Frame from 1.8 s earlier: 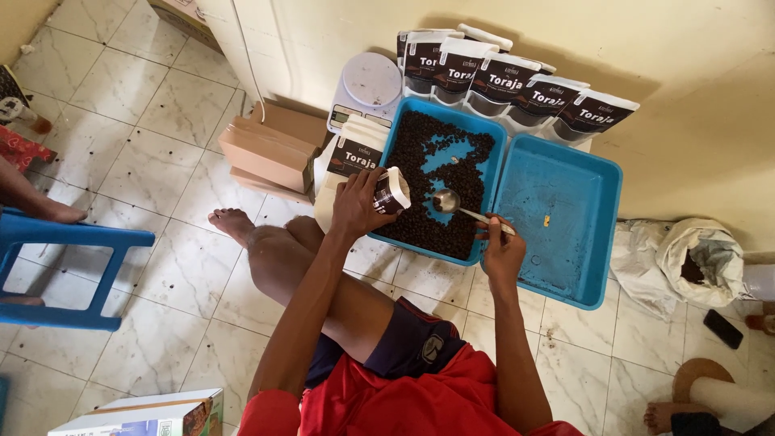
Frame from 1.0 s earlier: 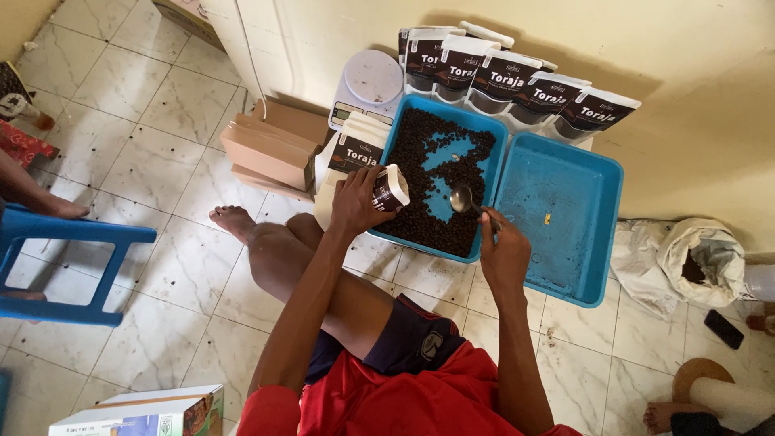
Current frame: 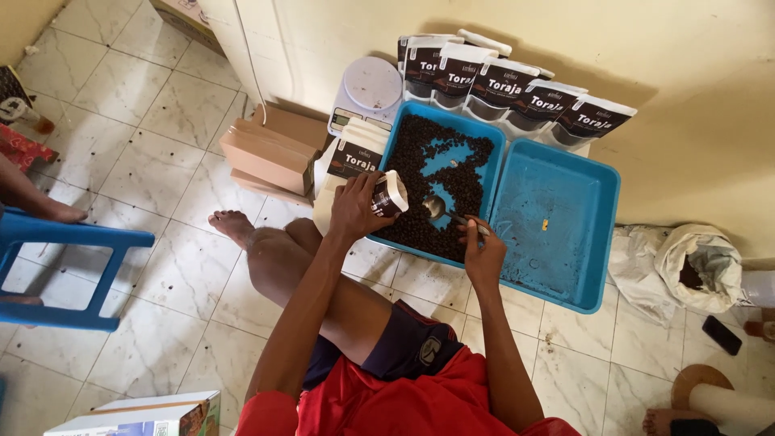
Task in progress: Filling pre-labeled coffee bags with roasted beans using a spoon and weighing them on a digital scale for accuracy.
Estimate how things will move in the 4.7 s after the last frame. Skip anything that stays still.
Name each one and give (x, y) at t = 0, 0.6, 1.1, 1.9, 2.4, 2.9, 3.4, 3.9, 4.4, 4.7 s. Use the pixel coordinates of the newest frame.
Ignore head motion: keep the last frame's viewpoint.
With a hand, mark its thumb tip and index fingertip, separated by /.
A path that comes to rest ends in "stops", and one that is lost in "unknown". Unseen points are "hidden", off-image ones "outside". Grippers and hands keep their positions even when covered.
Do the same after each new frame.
metal spoon: (449, 214) (476, 213) (464, 203) (447, 204) (448, 210) (460, 211) (455, 199) (459, 228) (448, 216) (448, 214)
right hand: (475, 223)/(467, 217) (503, 222)/(496, 215) (492, 220)/(484, 207) (461, 220)/(457, 209) (475, 223)/(468, 214) (492, 223)/(484, 217) (483, 218)/(475, 204) (472, 229)/(470, 223) (468, 224)/(462, 216) (474, 222)/(466, 215)

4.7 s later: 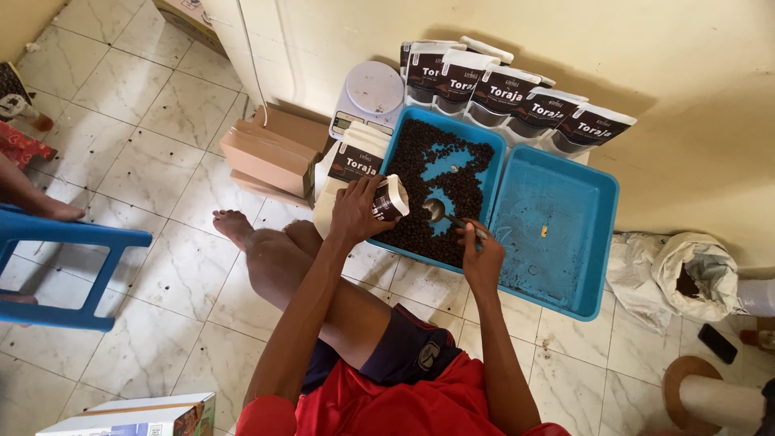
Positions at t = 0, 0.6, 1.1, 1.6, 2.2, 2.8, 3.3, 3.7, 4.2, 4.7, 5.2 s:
metal spoon: (448, 218) (474, 213) (460, 205) (456, 231) (448, 223) (461, 219) (453, 203) (459, 216) (442, 211) (449, 217) (462, 217)
right hand: (474, 226)/(466, 219) (501, 226)/(495, 219) (479, 222)/(475, 209) (469, 233)/(466, 227) (473, 230)/(465, 224) (497, 231)/(487, 224) (481, 221)/(474, 207) (470, 230)/(468, 218) (456, 228)/(452, 216) (475, 230)/(468, 222) (493, 229)/(484, 221)

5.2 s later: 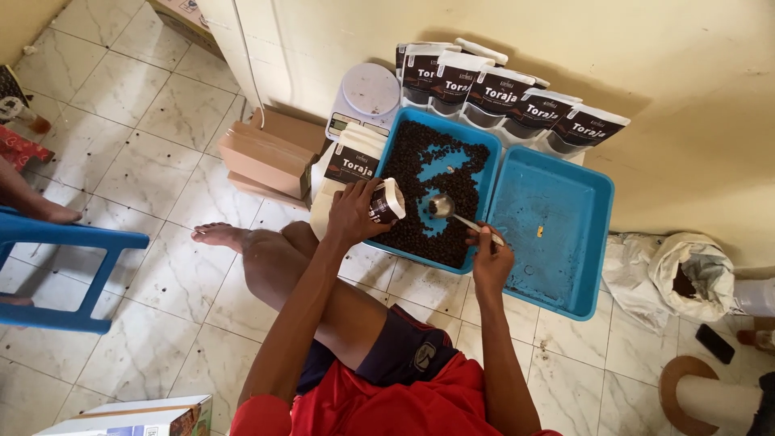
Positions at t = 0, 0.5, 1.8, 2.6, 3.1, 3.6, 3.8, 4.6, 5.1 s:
open brown and white coffee pouch: (385, 202) (385, 202) (385, 202) (384, 202) (341, 196) (344, 170) (358, 176) (377, 192) (383, 200)
metal spoon: (459, 218) (453, 203) (446, 222) (458, 203) (469, 215) (459, 211) (453, 201) (444, 206) (454, 212)
left hand: (389, 226)/(380, 180) (389, 227)/(379, 181) (391, 227)/(380, 181) (388, 228)/(378, 181) (380, 192)/(326, 165) (363, 182)/(326, 148) (374, 198)/(349, 153) (384, 215)/(369, 167) (392, 223)/(376, 176)
right hand: (490, 230)/(481, 222) (482, 222)/(474, 211) (475, 235)/(467, 226) (482, 224)/(475, 212) (484, 232)/(482, 219) (468, 226)/(468, 214) (462, 216)/(459, 204) (464, 224)/(460, 212) (483, 228)/(476, 220)

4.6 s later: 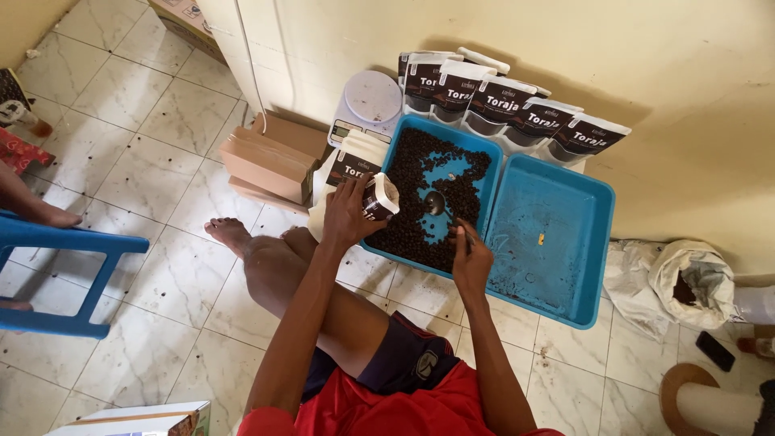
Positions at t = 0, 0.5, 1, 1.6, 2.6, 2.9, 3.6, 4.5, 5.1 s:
metal spoon: (446, 212) (455, 217) (454, 208) (446, 220) (464, 220) (453, 209) (445, 232) (459, 224) (462, 217)
right hand: (465, 230)/(462, 217) (485, 233)/(477, 226) (485, 228)/(476, 215) (457, 233)/(454, 221) (492, 233)/(485, 225) (483, 227)/(475, 215) (458, 238)/(456, 229) (491, 235)/(483, 229) (476, 233)/(473, 221)

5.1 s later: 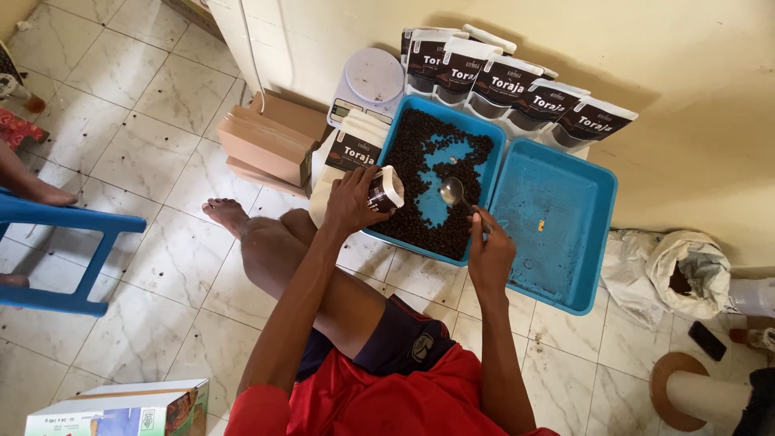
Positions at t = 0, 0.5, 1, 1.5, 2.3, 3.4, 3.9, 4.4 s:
metal spoon: (464, 202) (446, 190) (448, 204) (469, 199) (442, 203) (453, 195) (449, 209) (441, 209)
right hand: (478, 219)/(475, 206) (455, 206)/(453, 193) (474, 219)/(468, 211) (485, 216)/(481, 205) (454, 219)/(450, 206) (484, 214)/(476, 201) (460, 224)/(457, 211) (464, 223)/(458, 214)

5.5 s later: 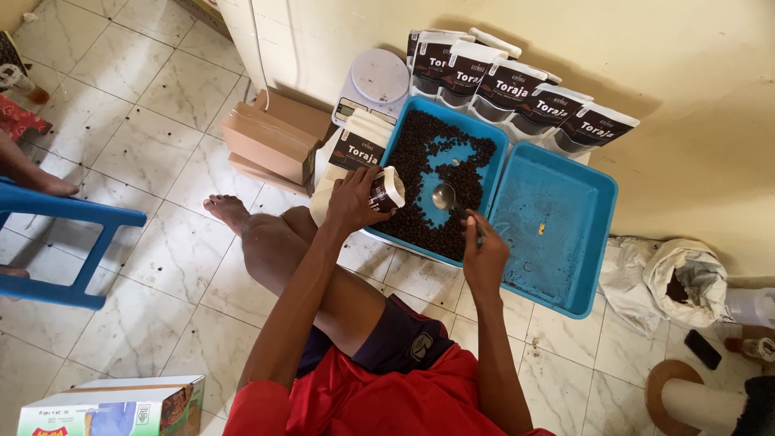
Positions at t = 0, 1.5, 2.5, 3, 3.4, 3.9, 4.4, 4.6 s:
open brown and white coffee pouch: (385, 191) (387, 193) (385, 191) (386, 193) (386, 193) (385, 190) (398, 174) (409, 167)
metal spoon: (457, 207) (468, 200) (440, 210) (451, 211) (458, 198) (454, 208) (437, 195) (438, 207)
left hand: (390, 216)/(380, 168) (391, 218)/(380, 170) (390, 217)/(380, 169) (390, 218)/(380, 170) (390, 218)/(380, 170) (391, 214)/(380, 166) (406, 193)/(392, 144) (417, 195)/(402, 135)
right hand: (473, 223)/(469, 211) (489, 218)/(482, 206) (458, 218)/(452, 209) (482, 222)/(473, 216) (478, 214)/(471, 202) (462, 217)/(461, 206) (451, 210)/(447, 199) (453, 222)/(450, 210)

